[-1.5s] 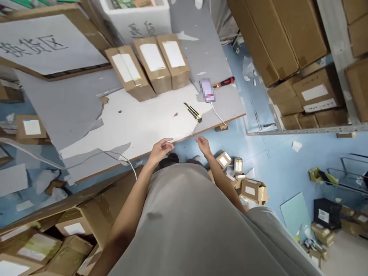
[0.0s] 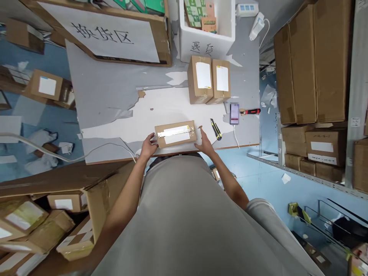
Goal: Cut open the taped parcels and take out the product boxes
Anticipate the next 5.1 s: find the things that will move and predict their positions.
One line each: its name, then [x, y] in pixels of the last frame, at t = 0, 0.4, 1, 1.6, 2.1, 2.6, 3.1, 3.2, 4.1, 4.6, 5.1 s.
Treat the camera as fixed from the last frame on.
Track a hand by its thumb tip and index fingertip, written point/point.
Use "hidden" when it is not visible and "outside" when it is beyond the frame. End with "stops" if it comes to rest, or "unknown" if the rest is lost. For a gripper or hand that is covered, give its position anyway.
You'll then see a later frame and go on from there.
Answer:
taped cardboard parcel with white labels: [176, 134] [176, 133] [177, 133] [177, 131] [178, 136] [179, 139] [177, 133] [177, 133] [186, 132] [168, 133] [168, 133]
left hand: [160, 144]/[156, 133] [168, 146]/[164, 137] [160, 138]/[162, 143] [162, 139]/[160, 137] [159, 140]/[159, 139] [164, 152]/[164, 144] [160, 137]/[162, 139] [160, 137]/[161, 139] [182, 143]/[178, 134] [154, 139]/[149, 135] [155, 138]/[151, 138]
right hand: [194, 144]/[197, 127] [190, 140]/[192, 130] [197, 134]/[194, 136] [195, 133]/[194, 132] [197, 134]/[195, 135] [194, 145]/[193, 139] [191, 134]/[192, 137] [191, 133]/[191, 136] [204, 131]/[203, 137] [180, 141]/[183, 139] [180, 144]/[182, 137]

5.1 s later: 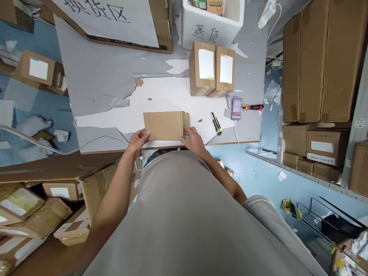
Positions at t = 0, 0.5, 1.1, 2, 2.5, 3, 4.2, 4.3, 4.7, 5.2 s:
taped cardboard parcel with white labels: [166, 126] [175, 125] [175, 128] [174, 128] [174, 128] [177, 127] stops
taped cardboard parcel with large white label: [202, 69] [202, 69] [202, 69] [201, 68] [178, 64] stops
taped cardboard parcel with white label: [224, 71] [224, 71] [224, 71] [224, 71] [201, 67] stops
yellow and black utility knife: [216, 123] [216, 123] [216, 123] [216, 123] [216, 123] [212, 121] [168, 130] [167, 130] [173, 129] [200, 128]
left hand: [152, 130]/[149, 129] [162, 132]/[158, 130] [160, 127]/[155, 124] [202, 95]/[191, 78] [177, 99]/[164, 81] [164, 130]/[163, 124] [166, 133]/[166, 124] [166, 133]/[166, 124] [165, 132]/[165, 123] [164, 130]/[162, 125]
right hand: [178, 138]/[181, 130] [188, 136]/[190, 127] [192, 124]/[192, 125] unknown

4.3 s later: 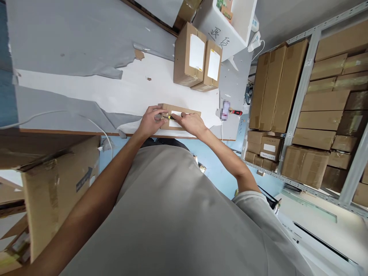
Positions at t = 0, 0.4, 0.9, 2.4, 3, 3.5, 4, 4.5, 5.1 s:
yellow and black utility knife: [175, 117] [181, 118] [204, 122] [203, 116] [199, 119] [183, 121] [179, 120] [180, 122] [185, 129]
left hand: [168, 121]/[167, 112] [166, 120]/[165, 111] [167, 118]/[162, 112] [165, 121]/[162, 115] [177, 107]/[173, 103] [177, 107]/[173, 104] [175, 106]/[172, 104] [173, 106]/[171, 105] [172, 107]/[169, 104]
right hand: [177, 120]/[172, 115] [187, 119]/[181, 118] [208, 123]/[200, 120] [199, 118]/[196, 111] [195, 122]/[192, 114] [182, 125]/[178, 114] [179, 124]/[177, 118] [181, 128]/[178, 124] [186, 137]/[182, 127]

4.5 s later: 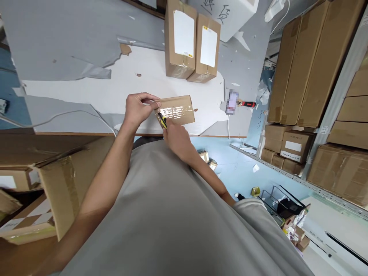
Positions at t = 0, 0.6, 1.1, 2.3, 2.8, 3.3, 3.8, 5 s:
yellow and black utility knife: [163, 122] [167, 130] [191, 117] [193, 116] [193, 119] [193, 122] [194, 125] [195, 112]
left hand: [160, 103]/[158, 101] [159, 104]/[157, 101] [162, 110]/[156, 100] [189, 118]/[193, 109] [190, 117]/[192, 111] [189, 117]/[192, 111] [188, 118]/[192, 111] [156, 119]/[150, 114]
right hand: [167, 128]/[166, 123] [172, 139]/[171, 126] [191, 120]/[190, 112] [192, 125]/[194, 109] [194, 131]/[196, 115] [194, 133]/[196, 117] [195, 135]/[196, 123] [195, 115]/[193, 110]

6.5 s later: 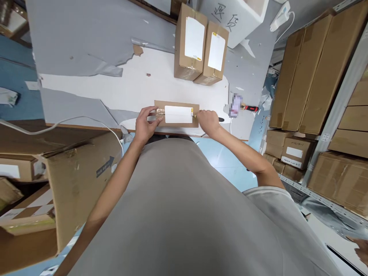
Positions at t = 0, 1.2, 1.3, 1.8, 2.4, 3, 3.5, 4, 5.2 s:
yellow and black utility knife: [204, 117] [200, 111] [197, 113] [189, 118] [172, 124] [173, 130] [172, 129] [178, 135] [201, 123]
left hand: [163, 118]/[158, 108] [164, 120]/[161, 116] [167, 120]/[164, 117] [171, 109]/[164, 106] [169, 110]/[165, 106] [168, 113]/[166, 109] [166, 111]/[165, 108] [167, 111]/[164, 108] [196, 124]/[198, 112]
right hand: [195, 117]/[194, 119] [199, 111]/[193, 105] [197, 113]/[193, 106] [188, 121]/[185, 111] [174, 126]/[172, 118] [176, 135]/[174, 131] [174, 134]/[172, 131] [181, 139]/[177, 130] [202, 127]/[199, 116]

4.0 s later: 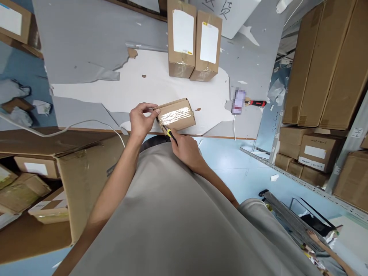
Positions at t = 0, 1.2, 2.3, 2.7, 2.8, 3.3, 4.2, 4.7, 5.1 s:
yellow and black utility knife: [170, 134] [197, 121] [194, 114] [197, 120] [196, 117] [197, 123] [200, 122] [215, 115] [223, 111]
left hand: [159, 110]/[156, 107] [190, 122]/[192, 110] [187, 122]/[190, 110] [188, 122]/[190, 112] [187, 120]/[189, 110] [186, 120]/[189, 110] [186, 121]/[189, 111] [186, 120]/[188, 110] [176, 135]/[153, 106]
right hand: [172, 138]/[170, 129] [196, 125]/[194, 113] [194, 121]/[193, 111] [195, 127]/[193, 123] [193, 124]/[193, 119] [197, 130]/[197, 120] [200, 128]/[197, 123] unknown

